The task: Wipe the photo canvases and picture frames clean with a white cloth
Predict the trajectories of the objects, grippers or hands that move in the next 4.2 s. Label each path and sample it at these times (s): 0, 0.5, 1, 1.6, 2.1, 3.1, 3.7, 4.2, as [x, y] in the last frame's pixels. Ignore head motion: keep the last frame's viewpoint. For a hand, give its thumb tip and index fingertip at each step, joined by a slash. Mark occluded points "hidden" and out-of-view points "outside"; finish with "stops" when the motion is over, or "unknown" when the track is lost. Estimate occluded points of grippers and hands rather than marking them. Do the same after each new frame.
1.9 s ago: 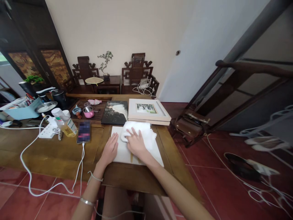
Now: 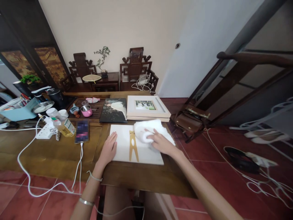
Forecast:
white cloth: [151, 131] [160, 161] [145, 133] [144, 130] [142, 156] [135, 131] [138, 143] [129, 128]
right hand: [156, 144]/[144, 142] [175, 180]/[158, 181] [142, 148]/[132, 144] [140, 141]/[132, 136] [148, 175]/[133, 172] [131, 145]/[124, 140] [140, 158]/[129, 155] [126, 131]/[120, 132]

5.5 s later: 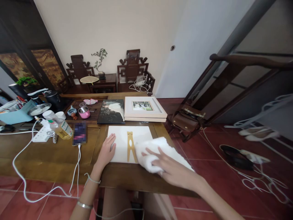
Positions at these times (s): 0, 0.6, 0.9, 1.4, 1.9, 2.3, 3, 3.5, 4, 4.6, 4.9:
white cloth: [158, 154] [148, 130] [159, 159] [140, 132] [142, 148] [142, 139] [135, 132] [134, 141] [134, 153] [126, 138] [133, 153]
left hand: [115, 144]/[117, 136] [115, 144]/[117, 136] [115, 144]/[117, 136] [115, 144]/[117, 136] [115, 144]/[117, 136] [115, 144]/[117, 136] [115, 144]/[118, 136] [115, 144]/[118, 136] [114, 143]/[118, 135] [109, 138]/[112, 131] [115, 142]/[117, 134]
right hand: [166, 172]/[151, 171] [146, 136]/[140, 134] [167, 175]/[153, 174] [135, 141]/[129, 139] [148, 164]/[138, 163] [138, 156]/[131, 152] [130, 143]/[123, 139] [134, 154]/[125, 151] [129, 172]/[121, 166] [120, 155]/[114, 151] [136, 169]/[128, 170]

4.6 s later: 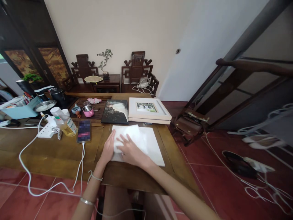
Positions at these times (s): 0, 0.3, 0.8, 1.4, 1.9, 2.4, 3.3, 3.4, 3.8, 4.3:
white cloth: [130, 138] [137, 153] [124, 129] [156, 148] [150, 130] [163, 158] [161, 159] [159, 149] [146, 137] [143, 134]
left hand: [113, 137]/[116, 131] [119, 141]/[120, 134] stops
right hand: [124, 154]/[118, 150] [140, 169]/[132, 169] [119, 131]/[115, 131] [161, 164]/[152, 161] [149, 135]/[143, 131] [166, 171]/[156, 166] [167, 169]/[158, 164] [158, 152]/[151, 149] [140, 148]/[134, 147] [139, 142]/[135, 142]

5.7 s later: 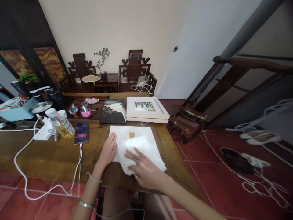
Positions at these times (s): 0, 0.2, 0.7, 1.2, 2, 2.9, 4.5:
white cloth: [138, 153] [134, 137] [136, 154] [131, 130] [123, 129] [156, 150] [159, 149]
right hand: [137, 174]/[129, 170] [132, 150]/[126, 148] [128, 172]/[122, 168] [121, 140]/[118, 136] [118, 130]/[116, 132] [160, 160]/[152, 156] [159, 148]/[154, 148]

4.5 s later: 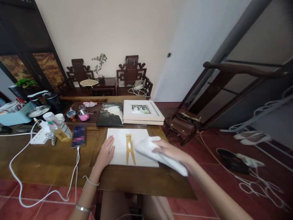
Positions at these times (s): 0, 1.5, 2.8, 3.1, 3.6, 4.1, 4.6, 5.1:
white cloth: [155, 151] [138, 152] [134, 160] [134, 138] [130, 158] [119, 131] [151, 141] [148, 136]
left hand: [114, 146]/[116, 138] [114, 146]/[116, 138] [113, 146]/[116, 138] [114, 146]/[116, 138] [110, 142]/[113, 135] [114, 144]/[117, 138] stops
right hand: [154, 150]/[150, 150] [136, 161]/[131, 161] [131, 181]/[125, 179] [128, 147]/[125, 146] [132, 175]/[126, 178] [114, 133]/[112, 134] [151, 147]/[148, 150] [149, 138]/[145, 138]

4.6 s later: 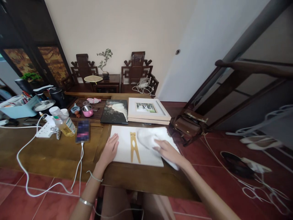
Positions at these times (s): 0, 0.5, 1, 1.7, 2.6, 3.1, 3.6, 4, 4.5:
white cloth: [156, 140] [152, 134] [160, 162] [139, 153] [134, 154] [155, 136] [169, 151] [151, 139] [178, 155]
left hand: [118, 142]/[121, 136] [118, 142]/[121, 136] [118, 142]/[121, 136] [118, 142]/[121, 136] [116, 141]/[117, 132] [117, 142]/[119, 134] [117, 143]/[119, 135] [117, 143]/[119, 135] [112, 140]/[112, 134]
right hand: [156, 146]/[153, 149] [153, 137]/[149, 137] [167, 177]/[161, 177] [139, 172]/[131, 172] [140, 170]/[135, 174] [149, 142]/[145, 142] [168, 157]/[167, 161] [144, 147]/[140, 146] [167, 156]/[163, 156]

